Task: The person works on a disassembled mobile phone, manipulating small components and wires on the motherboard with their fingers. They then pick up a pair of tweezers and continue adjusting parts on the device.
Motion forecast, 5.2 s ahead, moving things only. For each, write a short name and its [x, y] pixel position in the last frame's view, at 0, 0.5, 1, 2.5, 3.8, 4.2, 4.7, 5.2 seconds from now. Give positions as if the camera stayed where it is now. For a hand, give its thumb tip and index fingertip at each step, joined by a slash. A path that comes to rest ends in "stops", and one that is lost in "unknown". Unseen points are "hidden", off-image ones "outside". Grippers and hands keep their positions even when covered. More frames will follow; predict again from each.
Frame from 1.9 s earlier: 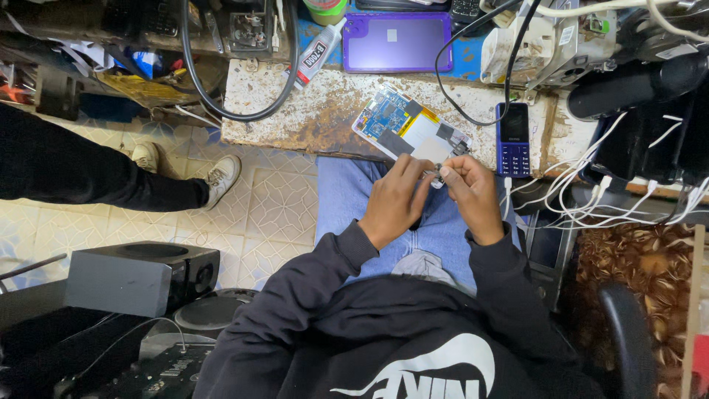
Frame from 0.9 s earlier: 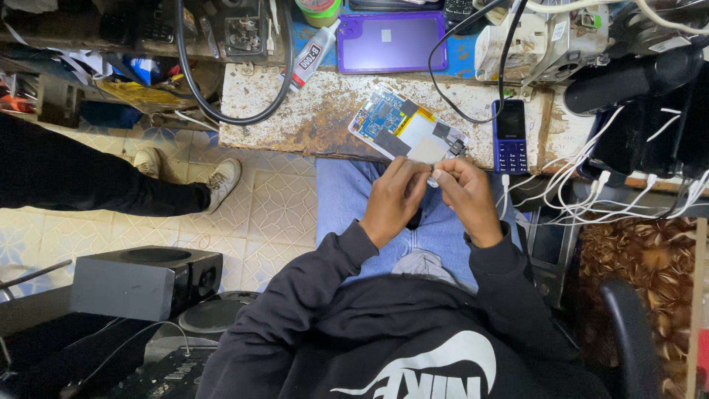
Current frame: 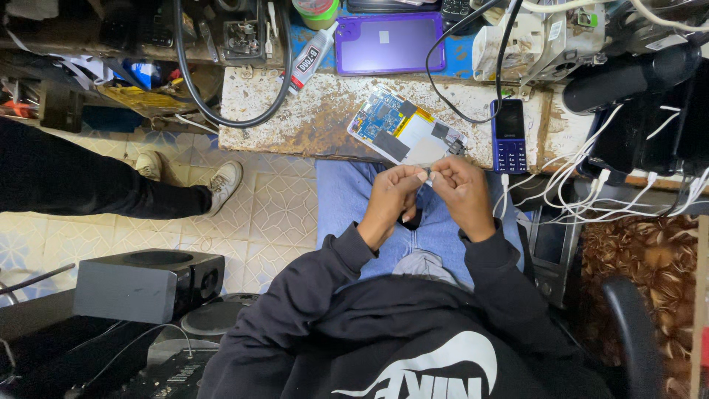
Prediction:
disassembled phone with exposed blue motherboard: [405, 130] [405, 130] [405, 130] [423, 125] stops
small phone component with thin wires: [429, 175] [428, 177] [428, 176] [443, 155] [448, 155] stops
left hand: [424, 178]/[425, 176] [427, 174]/[424, 175] [426, 178]/[424, 179] [413, 143]/[412, 141] [441, 158]/[444, 157] [446, 166]/[448, 165] [439, 160]/[442, 159] [446, 165]/[448, 157]
right hand: [432, 176]/[431, 171] [432, 177]/[431, 176] [433, 178]/[433, 175] [450, 160]/[449, 158] [454, 161]/[448, 158] [451, 164]/[450, 162] stops

